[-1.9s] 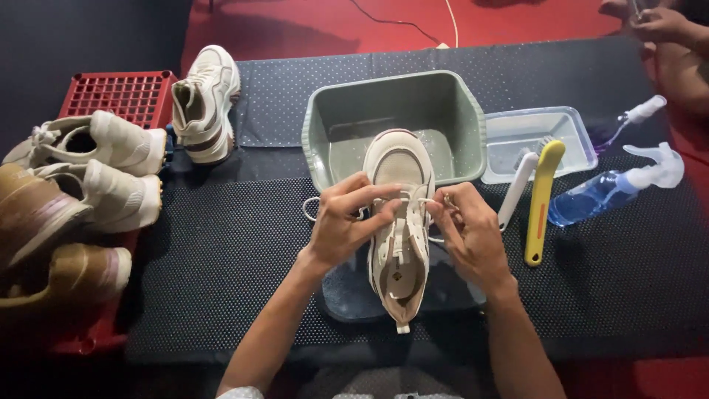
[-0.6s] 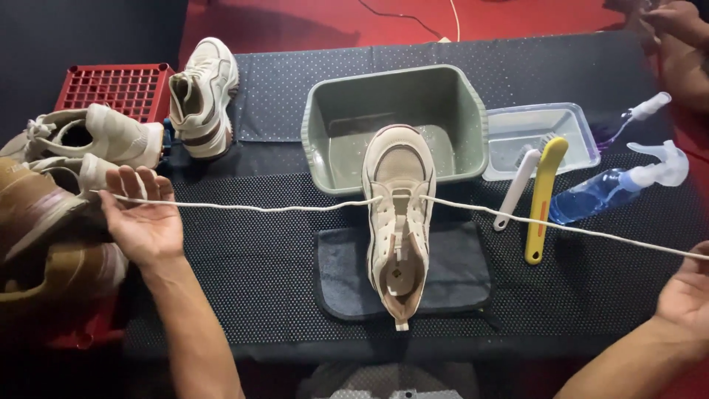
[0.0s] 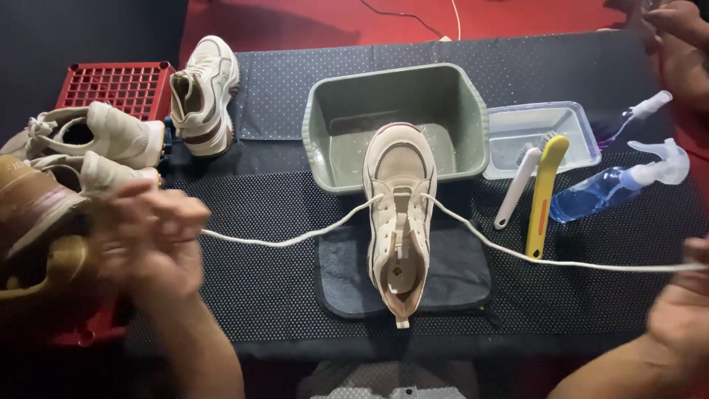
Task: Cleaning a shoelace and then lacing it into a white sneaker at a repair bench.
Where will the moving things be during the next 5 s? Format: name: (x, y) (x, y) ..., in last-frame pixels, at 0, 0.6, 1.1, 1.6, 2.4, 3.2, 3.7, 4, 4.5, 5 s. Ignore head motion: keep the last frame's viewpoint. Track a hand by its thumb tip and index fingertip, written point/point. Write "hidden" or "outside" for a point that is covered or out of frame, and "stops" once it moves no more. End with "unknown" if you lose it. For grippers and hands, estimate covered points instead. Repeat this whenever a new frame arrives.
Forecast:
white shoelace: (401, 193) (401, 191) (400, 189) (398, 194) (386, 196) (383, 199) (361, 212) (346, 209) (376, 204) (329, 195)
left hand: (139, 213)/(156, 187) (388, 198)/(384, 187) (362, 208)/(340, 160) (379, 230)/(375, 201) (375, 207)/(382, 196) (370, 200)/(373, 197) (67, 322)/(37, 327) (226, 202)/(200, 182) (373, 207)/(373, 197) (208, 174)/(210, 179)
right hand: outside/(684, 243) (428, 194)/(431, 193) (479, 190)/(460, 183) (405, 213)/(398, 207) (395, 206)/(394, 203) (395, 218)/(396, 198) (399, 255)/(428, 213) (399, 253)/(422, 214) (399, 247)/(417, 216) (404, 247)/(422, 217)

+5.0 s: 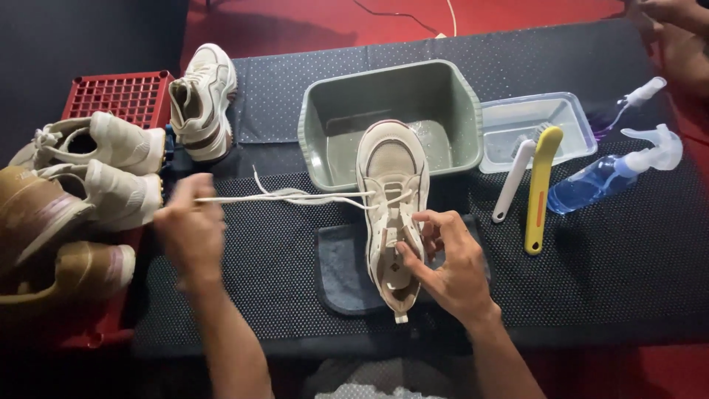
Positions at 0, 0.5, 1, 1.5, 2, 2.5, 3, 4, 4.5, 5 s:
white shoelace: (327, 197) (327, 213) (360, 226) (364, 246) (382, 204) (395, 200) (404, 195) (401, 194) (415, 208) (410, 203)
left hand: (207, 181)/(210, 186) (172, 216)/(156, 191) (369, 341)/(367, 366) (349, 250)/(380, 234) (383, 233)/(393, 213) (405, 215)/(404, 220) (398, 213)/(395, 215) (409, 224)/(409, 205) (400, 230)/(374, 219) (396, 230)/(378, 210)
right hand: (401, 246)/(417, 216) (398, 255)/(417, 221) (392, 303)/(370, 280) (419, 274)/(396, 253) (410, 246)/(425, 212) (426, 227)/(421, 210) (427, 228)/(423, 211) (424, 199)/(421, 193) (708, 250)/outside (584, 135)/(597, 174)

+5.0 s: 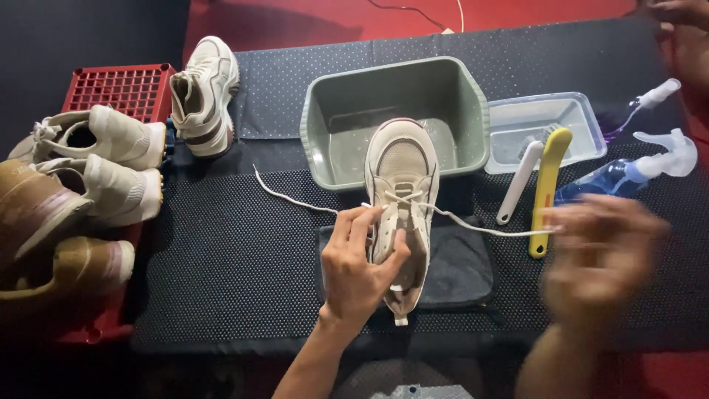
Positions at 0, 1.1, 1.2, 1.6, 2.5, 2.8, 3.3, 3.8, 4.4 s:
white shoelace: (412, 203) (387, 205) (386, 205) (362, 216) (361, 207) (360, 211) (395, 204) (400, 206) (401, 204)
left hand: (398, 231)/(380, 211) (377, 211)/(379, 211) (363, 204)/(370, 209) (143, 236)/(145, 231) (258, 167)/(236, 160) (261, 158)/(260, 157) (411, 231)/(410, 235) (408, 221)/(407, 227) (410, 226)/(408, 217)
right hand: (593, 138)/(607, 179) (393, 221)/(394, 216) (391, 223)/(395, 211) (397, 224)/(413, 193) (403, 248)/(425, 215) (412, 237)/(423, 214) (422, 230)/(421, 212) (421, 230)/(421, 212) (432, 212)/(425, 213)

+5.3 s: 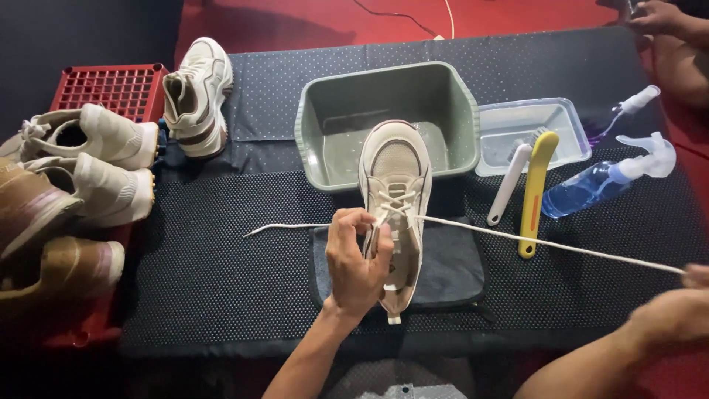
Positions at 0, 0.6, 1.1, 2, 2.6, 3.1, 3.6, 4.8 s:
white shoelace: (399, 207) (392, 209) (390, 205) (382, 217) (376, 220) (373, 221) (380, 213) (397, 209)
left hand: (383, 227)/(372, 223) (371, 236)/(372, 224) (371, 237)/(373, 224) (148, 235)/(160, 237) (270, 229)/(271, 227) (314, 229)/(321, 224) (217, 184)/(214, 178) (407, 243)/(420, 238)
right hand: outside/(689, 270) (394, 234)/(400, 226) (386, 232)/(390, 221) (394, 233)/(418, 195) (394, 238)/(420, 197) (394, 236)/(416, 197) (393, 238)/(418, 203) (423, 234)/(418, 225)

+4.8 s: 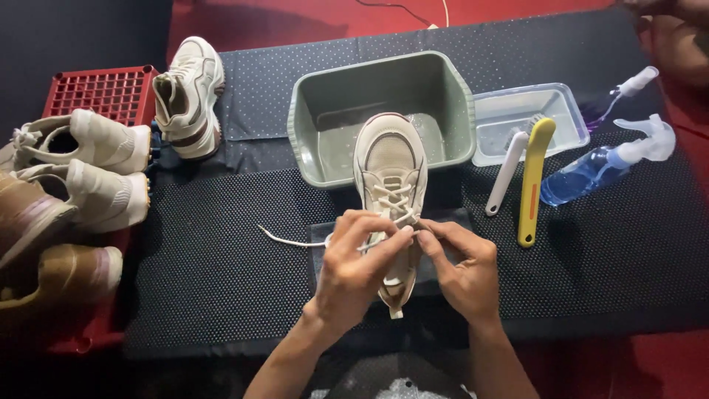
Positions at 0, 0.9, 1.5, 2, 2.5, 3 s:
left hand: (403, 240)/(415, 235) (405, 231)/(404, 218) (390, 243)/(370, 244) (368, 246)/(370, 238) (371, 249)/(372, 239) (346, 238)/(353, 240)
right hand: (420, 231)/(414, 221) (418, 219)/(413, 217) (706, 288)/(685, 289) (392, 257)/(390, 247) (382, 248)/(387, 242) (386, 253)/(394, 235)

